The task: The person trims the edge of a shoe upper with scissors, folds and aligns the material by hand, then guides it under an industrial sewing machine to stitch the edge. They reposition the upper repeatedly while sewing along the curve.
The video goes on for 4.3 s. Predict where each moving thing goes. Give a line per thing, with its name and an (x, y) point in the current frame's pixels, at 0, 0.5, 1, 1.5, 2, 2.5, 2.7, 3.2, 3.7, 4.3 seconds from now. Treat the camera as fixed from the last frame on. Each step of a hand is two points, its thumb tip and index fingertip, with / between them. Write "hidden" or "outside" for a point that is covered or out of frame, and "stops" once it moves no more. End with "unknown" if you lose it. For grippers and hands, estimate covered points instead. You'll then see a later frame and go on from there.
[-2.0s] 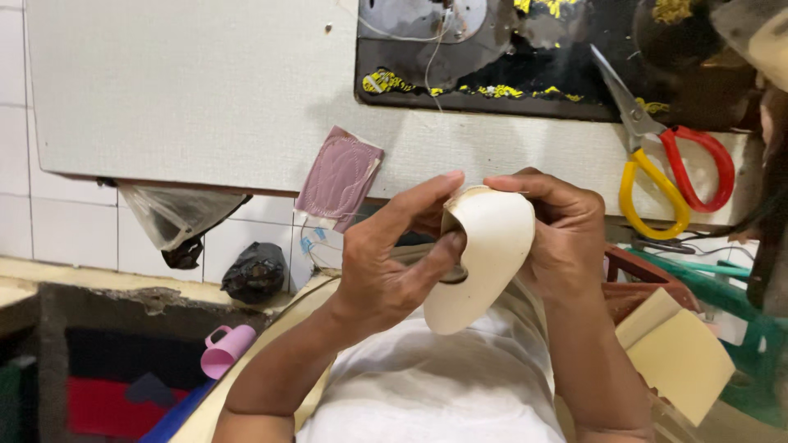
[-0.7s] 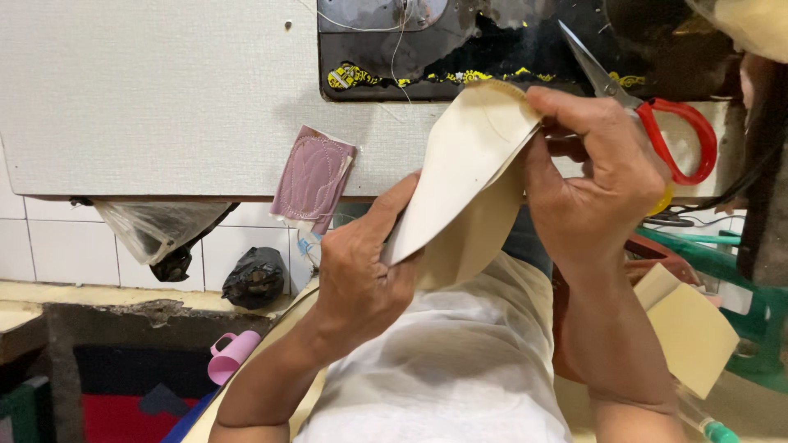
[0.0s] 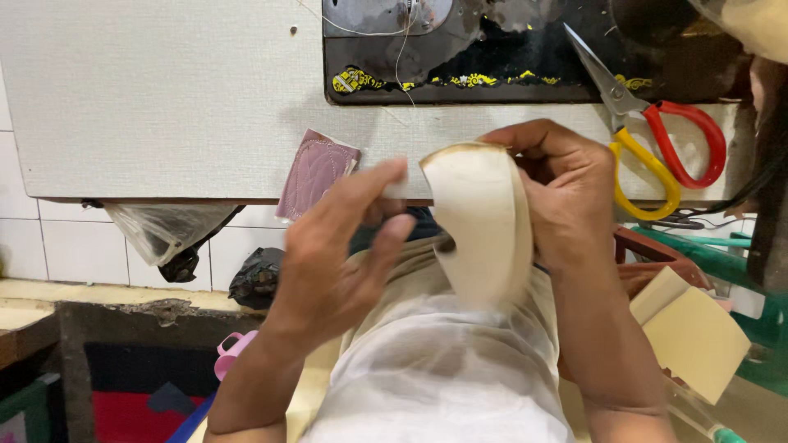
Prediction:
cream shoe upper: (480, 221) (447, 225) (460, 225) (461, 225) (454, 198) (429, 216) (431, 223) (360, 258) (422, 295) (413, 266)
left hand: (411, 212)/(414, 173) (426, 220)/(427, 161) (415, 229)/(417, 166) (423, 233)/(421, 169) (468, 261)/(405, 165) (426, 219)/(424, 159) (406, 200)/(411, 162) (407, 223)/(410, 185) (431, 259)/(428, 212) (424, 234)/(413, 210)
right hand: (485, 162)/(488, 145) (459, 189)/(461, 169) (468, 186)/(471, 169) (471, 188)/(473, 171) (480, 182)/(480, 156) (442, 214)/(436, 184) (457, 227)/(476, 174) (424, 224)/(436, 191) (448, 233)/(451, 216) (426, 221)/(443, 204)

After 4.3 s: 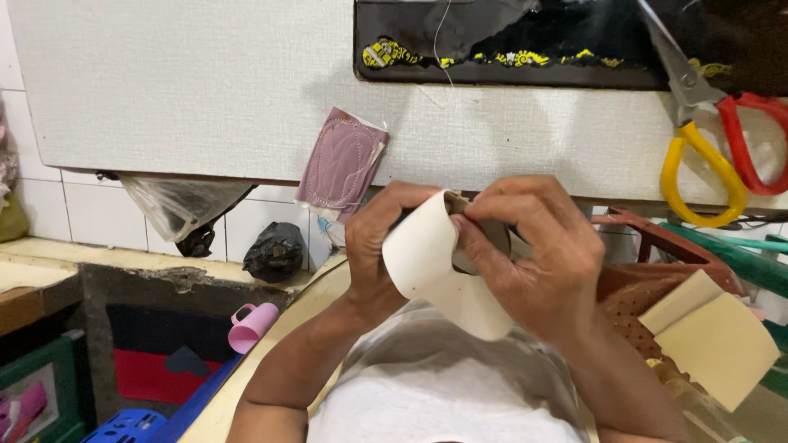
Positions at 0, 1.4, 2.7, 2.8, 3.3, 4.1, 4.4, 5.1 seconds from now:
cream shoe upper: (441, 265) (403, 231) (453, 263) (441, 250) (448, 260) (466, 229) (480, 240) (462, 244)
left hand: (455, 230)/(444, 203) (416, 173)/(371, 131) (480, 243)/(447, 184) (477, 253)/(444, 192) (477, 264)/(468, 213) (451, 249)/(460, 232) (461, 269)/(448, 220) (468, 243)/(475, 227)
right hand: (459, 216)/(480, 200) (447, 286)/(451, 275) (474, 208)/(478, 185) (481, 206)/(484, 187) (503, 219)/(502, 200) (505, 262)/(503, 241) (544, 248)/(526, 243) (519, 230)/(511, 226)

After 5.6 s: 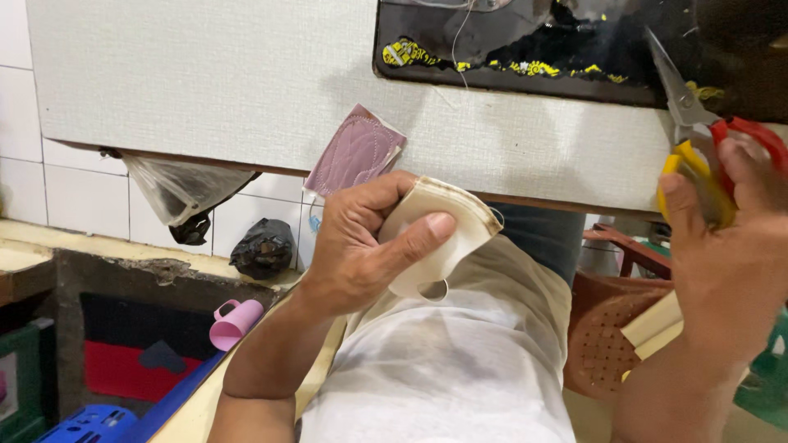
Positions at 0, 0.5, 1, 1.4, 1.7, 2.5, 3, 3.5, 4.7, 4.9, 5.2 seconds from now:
cream shoe upper: (441, 240) (434, 245) (441, 252) (436, 249) (437, 254) (435, 254) (431, 260) (415, 269) (465, 262) (447, 248) (438, 255)
scissors with red and yellow handles: (699, 138) (578, 269) (525, 285) (522, 288) (521, 289) (522, 284) (529, 289) (664, 118) (673, 113) (667, 112) (657, 124)
left hand: (442, 226)/(454, 215) (437, 237)/(452, 225) (453, 245)/(464, 228) (447, 242)/(458, 227) (450, 250)/(462, 237) (452, 252)/(458, 239) (452, 255)/(458, 245) (419, 196)/(441, 198) (468, 254)/(468, 251) (448, 237)/(440, 238) (447, 240)/(439, 241)
right hand: (673, 189)/(731, 169) (542, 295)/(528, 252) (531, 332)/(501, 276) (529, 335)/(481, 273) (535, 333)/(509, 284) (531, 334)/(492, 260) (529, 339)/(509, 278) (647, 149)/(693, 124) (538, 210)/(525, 206) (666, 149)/(710, 129) (657, 182)/(697, 158)

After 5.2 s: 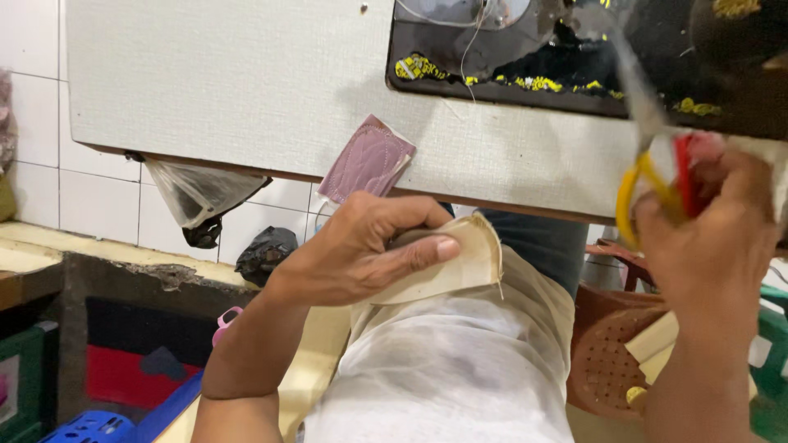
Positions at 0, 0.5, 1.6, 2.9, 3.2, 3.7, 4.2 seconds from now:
cream shoe upper: (446, 262) (444, 277) (507, 168) (482, 70) (483, 117) (485, 118) (501, 128)
scissors with red and yellow handles: (656, 141) (533, 297) (691, 112) stops
left hand: (455, 248)/(447, 249) (458, 265)/(473, 245) (480, 144)/(494, 152) (400, 20)/outside (392, 95)/(391, 49) (363, 113)/(357, 92) (391, 164)/(375, 132)
right hand: (658, 197)/(696, 174) (559, 344)/(499, 274) (652, 145)/(672, 129) (568, 137)/(556, 99) (595, 108)/(564, 89) (634, 115)/(612, 85) (593, 81)/(622, 61)

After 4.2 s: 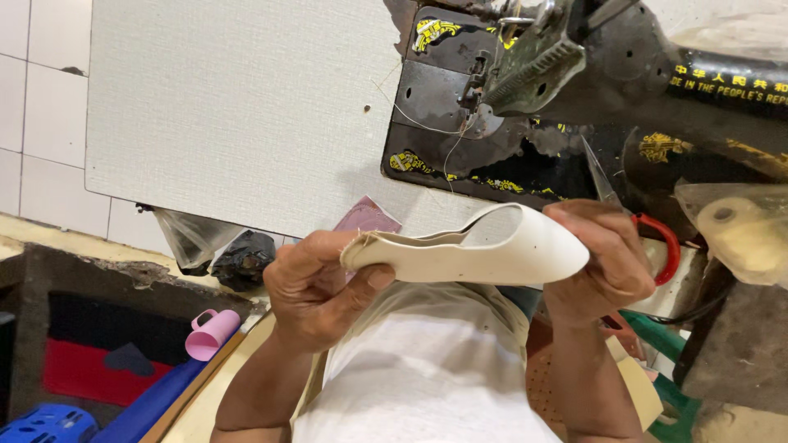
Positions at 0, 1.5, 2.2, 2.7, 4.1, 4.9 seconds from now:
cream shoe upper: (468, 252) (409, 229) (397, 222) (428, 221) (426, 288) (433, 263)
left hand: (382, 271)/(371, 245) (384, 232)/(399, 203) (372, 220)/(382, 175) (395, 224)/(356, 127) (444, 258)/(432, 206) (436, 227)/(434, 218)
right hand: (538, 220)/(559, 213) (528, 230)/(518, 198) (467, 265)/(502, 207) (511, 242)/(505, 214) (449, 226)/(447, 205) (457, 211)/(453, 208)

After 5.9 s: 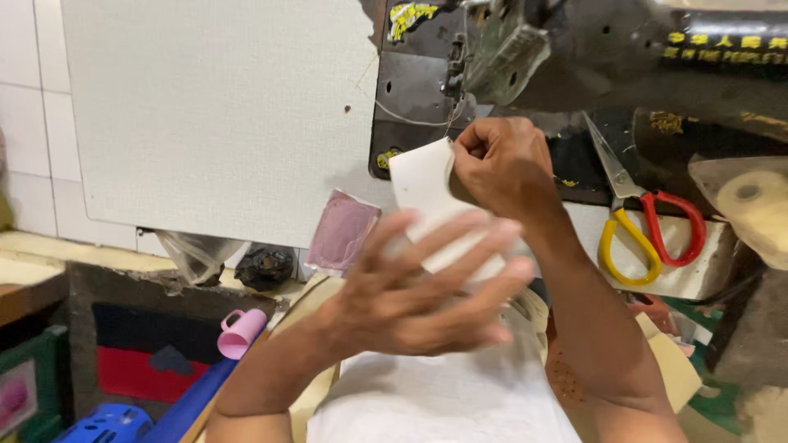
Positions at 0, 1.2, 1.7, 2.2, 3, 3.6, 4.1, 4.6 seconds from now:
cream shoe upper: (441, 203) (400, 182) (391, 172) (407, 172) (372, 184) (415, 291) (416, 296) (424, 277)
left hand: (504, 319)/(512, 263) (425, 214)/(432, 141) (437, 237)/(429, 147) (433, 226)/(434, 147) (386, 245)/(406, 198) (436, 260)/(436, 227) (433, 271)/(433, 232) (442, 277)/(439, 231)
right hand: (450, 142)/(462, 146) (482, 150)/(476, 137) (469, 196)/(466, 164) (466, 210)/(462, 194) (463, 157)/(471, 153) (455, 247)/(471, 221) (460, 258)/(468, 242) (460, 252)/(470, 233)

